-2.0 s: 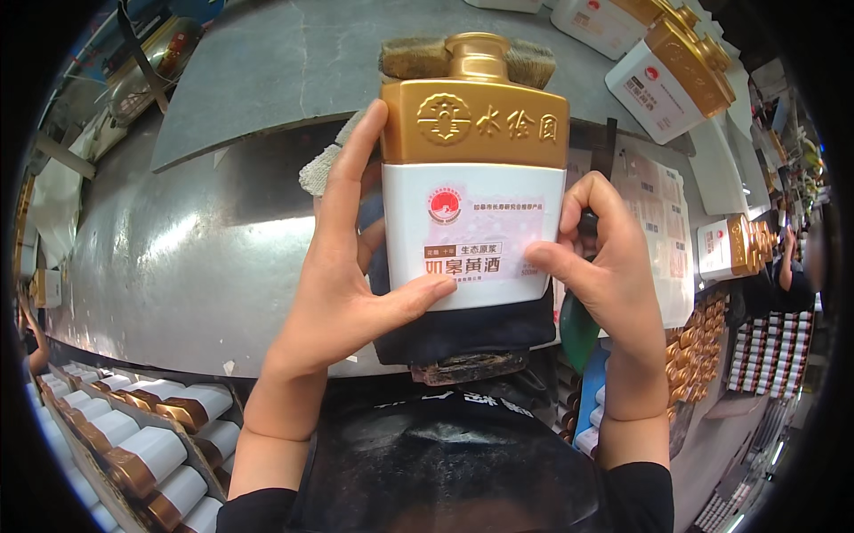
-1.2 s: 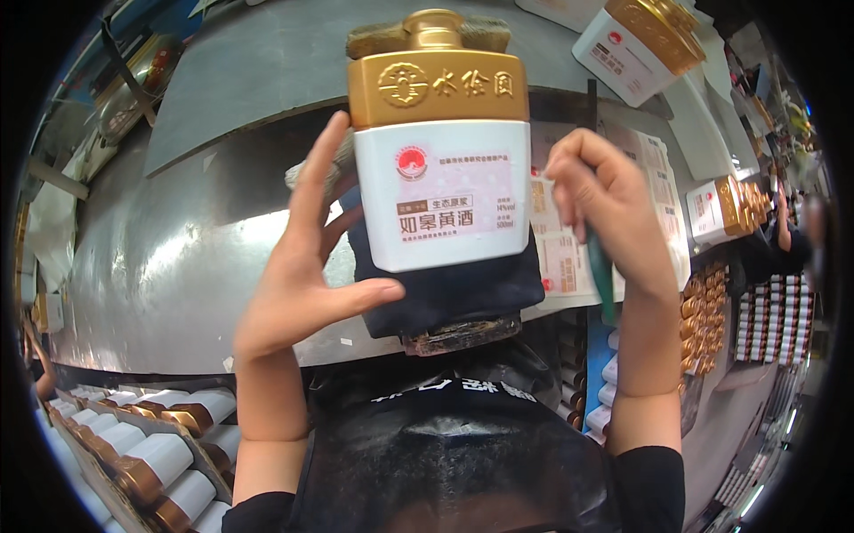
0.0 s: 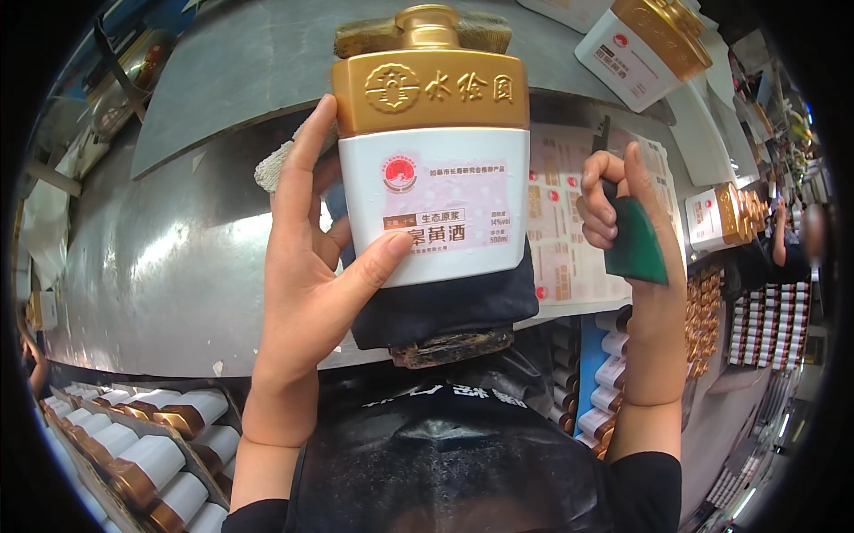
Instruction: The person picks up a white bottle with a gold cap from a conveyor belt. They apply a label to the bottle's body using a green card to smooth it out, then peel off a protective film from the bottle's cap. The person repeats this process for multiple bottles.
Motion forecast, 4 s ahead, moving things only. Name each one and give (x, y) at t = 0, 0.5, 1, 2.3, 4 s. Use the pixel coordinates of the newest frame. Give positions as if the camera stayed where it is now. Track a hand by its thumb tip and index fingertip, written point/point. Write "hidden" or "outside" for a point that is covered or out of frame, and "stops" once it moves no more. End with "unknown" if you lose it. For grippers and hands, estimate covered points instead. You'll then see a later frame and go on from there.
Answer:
white bottle with gold top: (431, 153) (428, 154) (436, 154) (410, 160) (364, 168)
green squeegee card: (635, 243) (493, 132) (458, 311) (578, 308) (601, 367)
black notched strip tool: (600, 140) (714, 133) (611, 296) (656, 258) hidden
left hand: (414, 233)/(332, 112) (361, 225)/(329, 127) (317, 218)/(310, 150) (269, 188)/(272, 139) (219, 156)/(227, 120)
right hand: (636, 141)/(589, 184) (524, 183)/(514, 133) (510, 313)/(480, 308) (576, 321)/(582, 292) (612, 316)/(609, 321)

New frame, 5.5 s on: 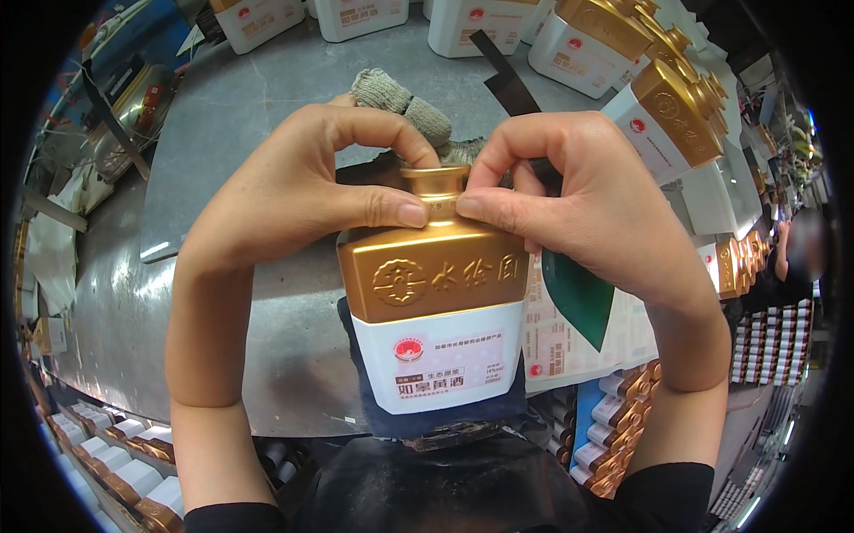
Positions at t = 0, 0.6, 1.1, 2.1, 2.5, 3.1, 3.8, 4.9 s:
white bottle with gold top: (435, 306) (433, 307) (435, 301) (426, 297) (436, 304) (429, 299) (174, 145) (179, 50)
green squeegee card: (578, 296) (576, 290) (610, 308) (569, 235) (590, 233) (651, 343) (654, 357) hidden
black notched strip tool: (507, 83) (495, 79) (618, 121) (448, 50) (561, 36) (676, 207) (680, 254) hidden
left hand: (431, 234)/(412, 184) (424, 228)/(407, 186) (390, 259)/(398, 187) (365, 254)/(382, 215) (486, 288)/(466, 210) (492, 273)/(461, 200) unknown
right hand: (468, 197)/(493, 200) (462, 200)/(492, 202) (562, 222)/(575, 225) (457, 201)/(464, 165) (504, 120)/(481, 99) (624, 280)/(613, 252) (641, 297)/(631, 293) (586, 298)/(567, 290)

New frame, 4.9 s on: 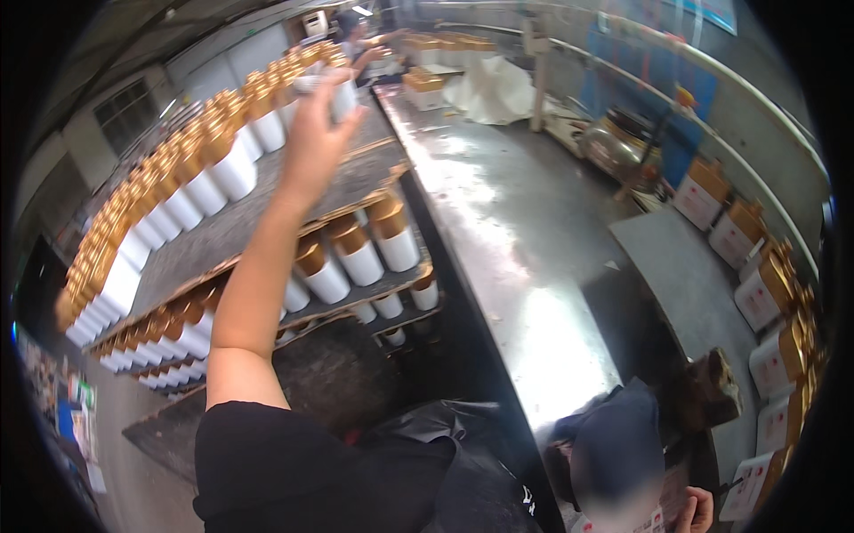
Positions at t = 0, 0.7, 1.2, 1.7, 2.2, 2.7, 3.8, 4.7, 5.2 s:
white bottle with gold top: (336, 93) (339, 169) (671, 409) (655, 398) (633, 374) (649, 378) (669, 406) (679, 415) (674, 417)
green squeegee card: hidden hidden (611, 527) outside outside outside outside (652, 505) (638, 501)
black notched strip tool: hidden hidden (676, 498) outside outside outside hidden (728, 474) (719, 461)
barcode and text label: hidden hidden hidden outside outside outside outside (697, 414) (683, 423)
left hand: (365, 112)/(352, 77) (326, 154)/(304, 103) (700, 375)/(702, 314) (663, 368)/(659, 353) (651, 308)/(651, 292) (650, 321)/(658, 299) (660, 343)/(685, 337) (655, 431)/(698, 361) (667, 421)/(697, 349)
right hand: (685, 495)/(684, 485) (660, 498)/(658, 489) (623, 482)/(688, 458) outside/(635, 528) outside outside outside (690, 458)/(699, 461) (659, 452)/(701, 444)

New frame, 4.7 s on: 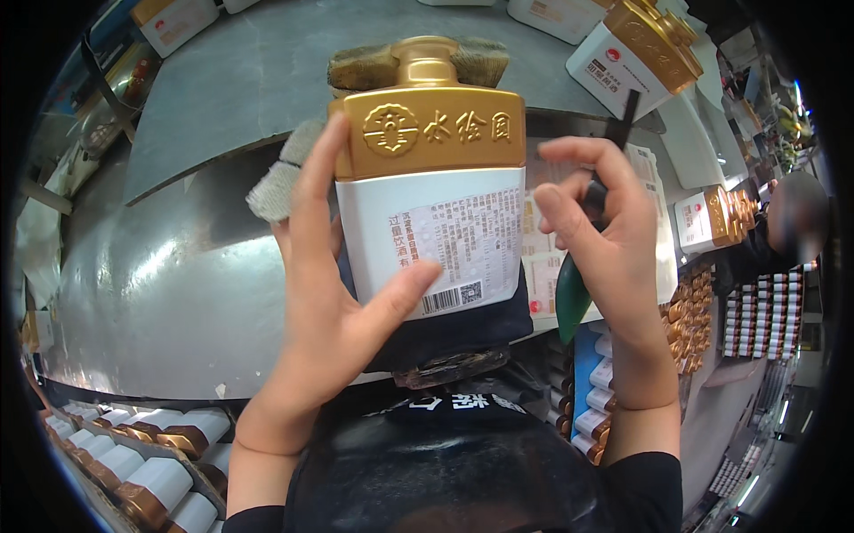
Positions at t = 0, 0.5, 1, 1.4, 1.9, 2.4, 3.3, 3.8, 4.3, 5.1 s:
green squeegee card: (572, 293) (547, 307) (546, 290) (547, 295) (546, 293) (538, 289) (540, 305) (542, 292) (609, 187) (503, 239)
black notched strip tool: (618, 133) (573, 130) (560, 104) (566, 106) (565, 104) (549, 95) (565, 110) (564, 104) (626, 135) (663, 258)
barcode and text label: (451, 251) (449, 240) (450, 241) (446, 239) (444, 239) (445, 240) (443, 239) (444, 237) (444, 238) (444, 231)
left hand: (433, 264)/(338, 123) (425, 246)/(316, 114) (408, 212)/(323, 105) (403, 213)/(325, 104) (397, 206)/(330, 108) (413, 193)/(319, 96) (411, 228)/(321, 114) (396, 192)/(324, 107) (417, 280)/(321, 142) (325, 268)/(309, 181)
right hand: (531, 192)/(544, 163) (479, 243)/(510, 140) (480, 214)/(503, 134) (477, 219)/(502, 138) (483, 216)/(502, 137) (476, 194)/(501, 141) (467, 249)/(500, 140) (480, 203)/(500, 137) (623, 124)/(568, 125) (516, 309)/(501, 313)

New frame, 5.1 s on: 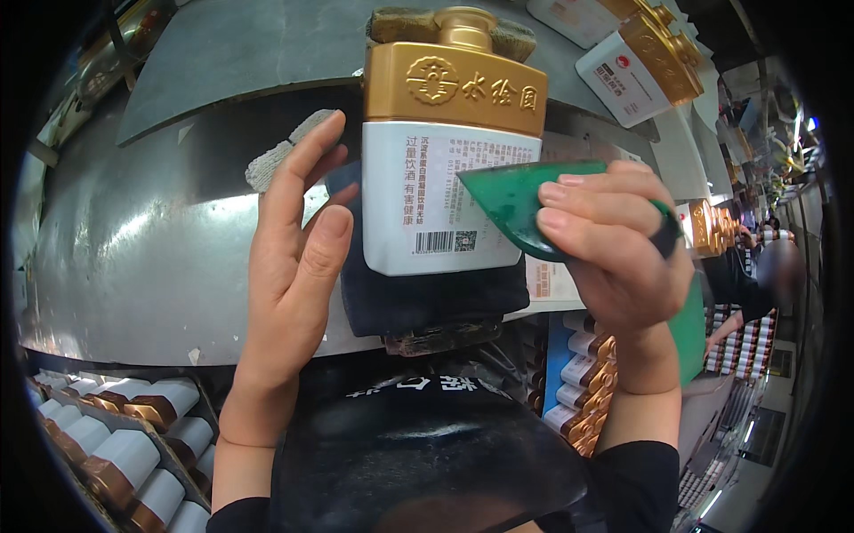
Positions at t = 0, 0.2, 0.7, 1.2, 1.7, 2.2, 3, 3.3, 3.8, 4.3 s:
white bottle with gold top: (450, 149) (450, 149) (450, 149) (450, 149) (446, 130) (454, 150) (448, 145) (448, 145) (448, 145) (454, 151)
green squeegee card: (520, 204) (483, 309) (519, 146) (360, 245) (608, 227) (588, 309) (606, 197) (616, 213) (647, 321) (554, 269)
black notched strip tool: (666, 233) (611, 299) (638, 252) (658, 208) (673, 168) (612, 238) (600, 139) (622, 168) (717, 198) (629, 126)
barcode and text label: (460, 191) (460, 191) (460, 191) (460, 191) (487, 185) hidden hidden hidden hidden hidden
label with red logo: hidden hidden hidden hidden hidden (603, 206) (593, 159) (596, 182) (623, 239) (474, 194)
left hand: (344, 209)/(333, 126) (338, 206)/(334, 130) (336, 193)/(342, 132) (297, 203)/(311, 144) (418, 273)/(251, 113) (388, 255)/(440, 202) (233, 216)/(240, 179) (281, 210)/(289, 164) (365, 279)/(391, 248) (444, 202)/(372, 76)
right hand: (525, 274)/(516, 272) (535, 294)/(526, 294) (556, 183)/(560, 163) (431, 271)/(406, 257) (619, 224)/(603, 177) (586, 259)/(577, 245) (584, 172)/(582, 160) (600, 177)/(607, 176) (638, 231)/(641, 233) (529, 174)/(548, 159)

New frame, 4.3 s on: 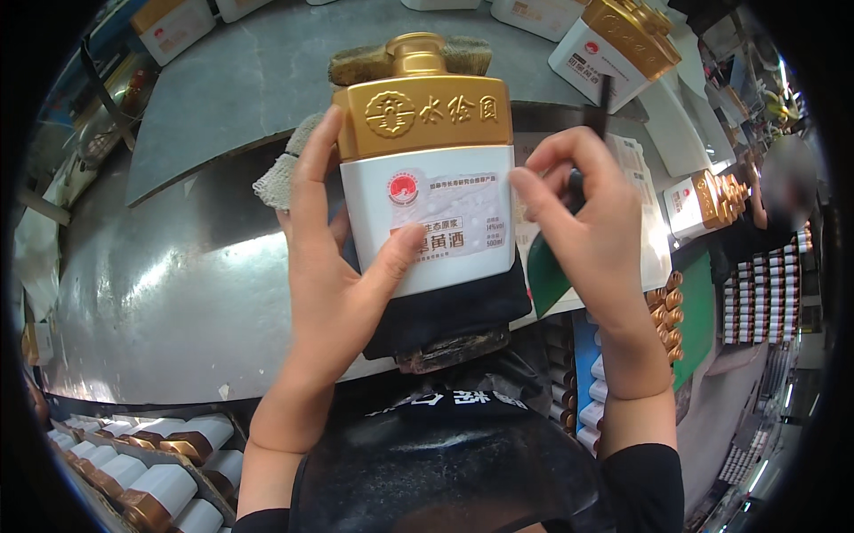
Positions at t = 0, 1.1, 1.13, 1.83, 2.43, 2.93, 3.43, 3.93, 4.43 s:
white bottle with gold top: (427, 176) (423, 176) (427, 173) (442, 176) stops
green squeegee card: (546, 273) (543, 356) (537, 377) (493, 419) (494, 418) (498, 417) (499, 418) (503, 419) (511, 424)
black notched strip tool: (599, 113) (604, 214) (597, 244) (492, 278) stops
label with red logo: (446, 216) (436, 215) (442, 214) (450, 205) (446, 211) (443, 211) (467, 197) (456, 204) (458, 203)
left hand: (424, 227)/(338, 120) (386, 229)/(402, 165) (388, 229)/(415, 175) (398, 232)/(457, 202) (393, 222)/(441, 177) (491, 150)/(480, 59) (495, 191)/(526, 108) (444, 210)/(479, 137) (448, 223)/(484, 145)
right hand: (506, 184)/(525, 164) (541, 264)/(515, 221) (547, 294)/(511, 257) (473, 332)/(438, 319) (475, 330)/(438, 314) (474, 331)/(438, 315) (475, 330)/(439, 316) (477, 331)/(438, 320) (469, 340)/(441, 325)

